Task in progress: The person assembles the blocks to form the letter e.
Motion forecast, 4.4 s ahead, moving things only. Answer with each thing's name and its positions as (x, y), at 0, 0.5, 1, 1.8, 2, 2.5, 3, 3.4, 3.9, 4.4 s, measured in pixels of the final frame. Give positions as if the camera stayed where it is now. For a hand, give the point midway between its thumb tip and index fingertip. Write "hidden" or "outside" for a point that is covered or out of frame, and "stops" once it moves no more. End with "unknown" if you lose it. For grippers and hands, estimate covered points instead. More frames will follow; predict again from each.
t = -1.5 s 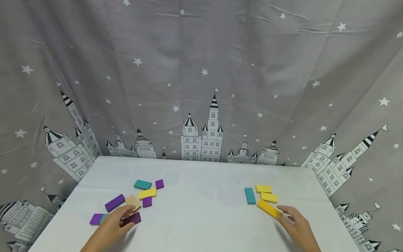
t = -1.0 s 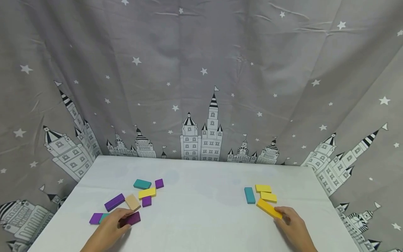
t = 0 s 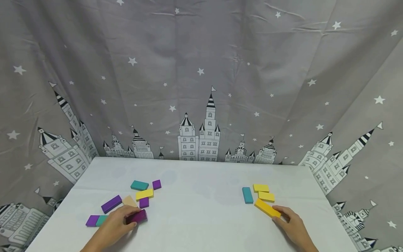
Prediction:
dark purple long block: (137, 218) (153, 212) (170, 205) (188, 195) (191, 194) (196, 194) stops
left hand: (133, 217) (150, 211) (167, 204) (185, 193) (187, 193) (192, 193) stops

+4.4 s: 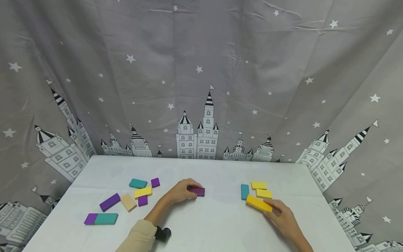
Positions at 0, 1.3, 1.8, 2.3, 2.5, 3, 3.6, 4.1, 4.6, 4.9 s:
long orange-yellow block: (259, 204) (220, 192) (217, 192) stops
right hand: (256, 204) (217, 191) (213, 191) stops

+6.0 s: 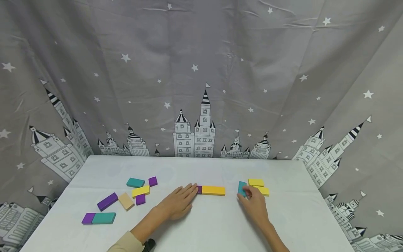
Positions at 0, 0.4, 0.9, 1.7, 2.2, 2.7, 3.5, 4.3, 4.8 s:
teal blue block: (242, 189) (242, 189) (242, 189) (236, 184) (228, 179) (225, 179) stops
right hand: (233, 191) (234, 193) (234, 192) (230, 187) (222, 181) stops

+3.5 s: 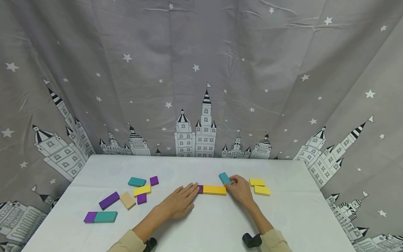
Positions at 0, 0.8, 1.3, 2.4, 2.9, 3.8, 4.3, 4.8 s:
short yellow block: (262, 190) (262, 190) (262, 190) (262, 190) (262, 192) (255, 189) (241, 177) (229, 170)
right hand: (220, 182) (219, 182) (221, 181) (255, 187) (258, 192) (250, 190) (236, 178) (223, 171)

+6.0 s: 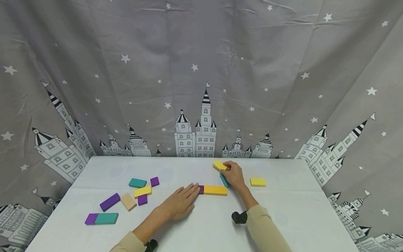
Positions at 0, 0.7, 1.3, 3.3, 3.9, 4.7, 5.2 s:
right hand: (215, 167) (212, 169) (210, 170) (210, 171) (229, 170) (255, 177) (254, 182)

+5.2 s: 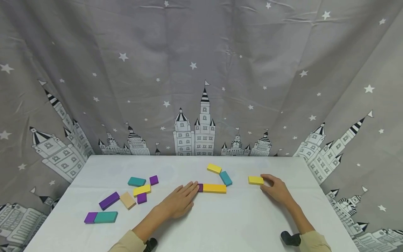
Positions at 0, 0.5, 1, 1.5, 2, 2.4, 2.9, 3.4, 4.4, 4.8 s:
short yellow block: (256, 180) (256, 180) (255, 181) (248, 176) (234, 169) (223, 167) (211, 163) (206, 161) (199, 163) (199, 166)
right hand: (253, 180) (252, 181) (251, 181) (245, 176) (231, 169) (219, 166) (207, 163) (202, 161) (196, 163) (195, 165)

